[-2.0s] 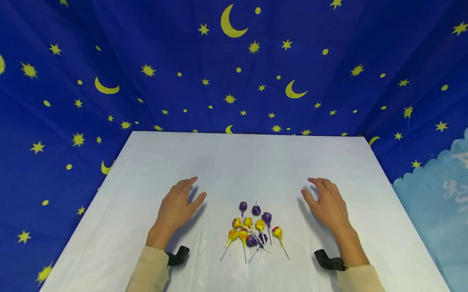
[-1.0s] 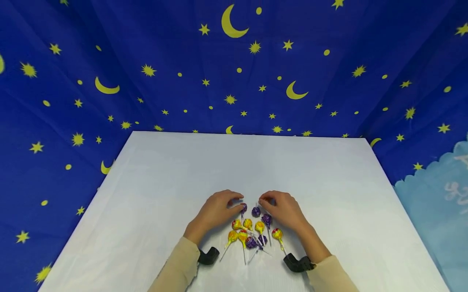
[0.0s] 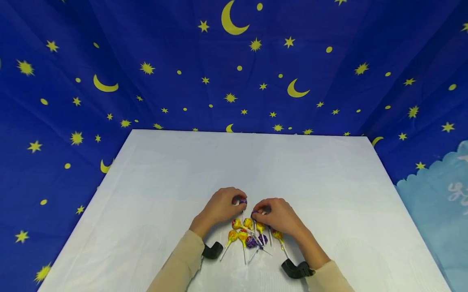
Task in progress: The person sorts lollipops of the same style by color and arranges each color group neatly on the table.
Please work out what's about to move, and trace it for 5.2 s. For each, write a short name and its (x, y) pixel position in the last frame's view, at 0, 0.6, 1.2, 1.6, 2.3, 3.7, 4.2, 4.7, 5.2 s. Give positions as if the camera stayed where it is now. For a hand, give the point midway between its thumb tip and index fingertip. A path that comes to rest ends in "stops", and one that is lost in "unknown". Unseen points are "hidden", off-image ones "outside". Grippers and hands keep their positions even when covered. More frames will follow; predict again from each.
purple lollipop: (243, 203) (246, 191) (248, 180) (250, 171) (253, 165) (252, 157) stops
left hand: (245, 203) (247, 190) (250, 181) (252, 171) (255, 164) (255, 157) (255, 156) (254, 155) (251, 155)

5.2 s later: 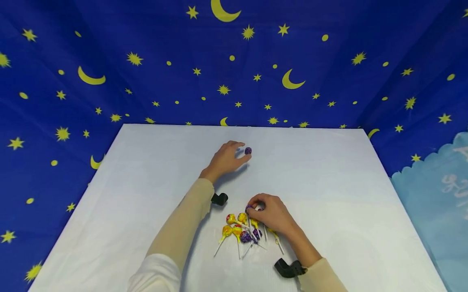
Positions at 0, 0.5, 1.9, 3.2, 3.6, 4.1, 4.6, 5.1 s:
purple lollipop: (249, 210) (249, 209) (248, 209) (247, 209) (247, 208) (251, 200) (255, 188) (255, 177)
left hand: (245, 150) (240, 162) (226, 199) (230, 217) stops
right hand: (246, 209) (246, 209) (245, 209) (246, 208) (246, 207) (252, 197) (255, 186) (256, 174)

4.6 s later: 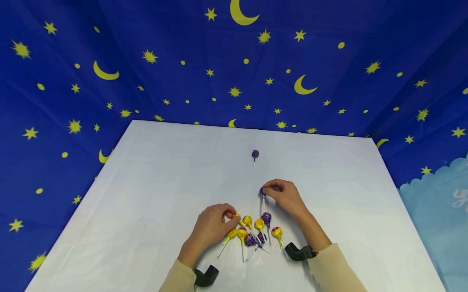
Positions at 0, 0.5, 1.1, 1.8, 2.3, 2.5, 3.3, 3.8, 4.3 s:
purple lollipop: (263, 191) (263, 180) (262, 167) (261, 158) stops
right hand: (262, 189) (263, 177) (262, 163) (261, 155) (260, 153) (260, 153) (268, 152) (266, 161) (266, 172)

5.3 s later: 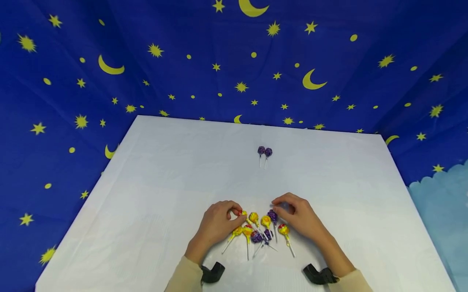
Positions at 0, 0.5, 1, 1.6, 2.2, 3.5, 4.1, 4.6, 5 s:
yellow lollipop: (243, 213) (243, 213) (243, 213) (244, 212) (248, 200) (263, 172) stops
left hand: (242, 216) (242, 215) (242, 215) (243, 213) (247, 201) (263, 173) (263, 169) stops

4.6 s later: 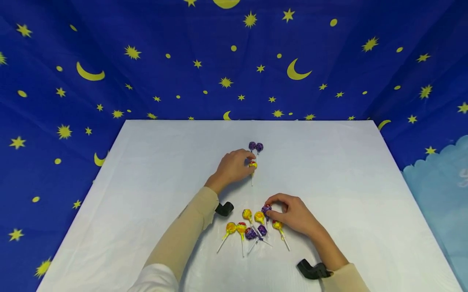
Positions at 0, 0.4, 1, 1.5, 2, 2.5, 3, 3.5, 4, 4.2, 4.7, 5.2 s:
purple lollipop: (266, 210) (266, 210) (266, 210) (266, 210) (266, 210) (265, 210) (265, 210) (265, 210) (265, 207) (266, 203) (269, 185) (267, 168)
left hand: (253, 164) (250, 164) (248, 175) (241, 185) (238, 195) (228, 212) (229, 225) stops
right hand: (264, 210) (264, 209) (264, 209) (264, 209) (264, 209) (264, 209) (263, 209) (264, 210) (264, 206) (265, 202) (269, 184) (268, 167)

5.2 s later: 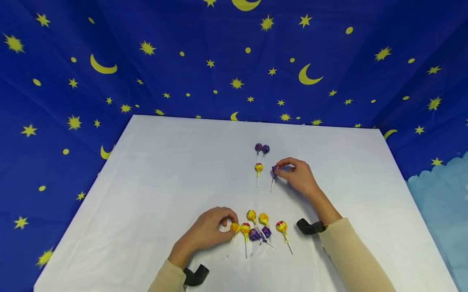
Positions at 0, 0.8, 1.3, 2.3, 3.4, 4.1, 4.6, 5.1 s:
purple lollipop: (275, 170) (275, 156) (273, 153) stops
yellow lollipop: (235, 228) (235, 227) (235, 228) (240, 224) (243, 218) (243, 217) (244, 216) (244, 211)
left hand: (234, 229) (234, 228) (234, 228) (240, 225) (243, 219) (243, 218) (243, 217) (244, 212)
right hand: (275, 169) (275, 153) (273, 150) (281, 149) (280, 205) (277, 223) (277, 227) (278, 227)

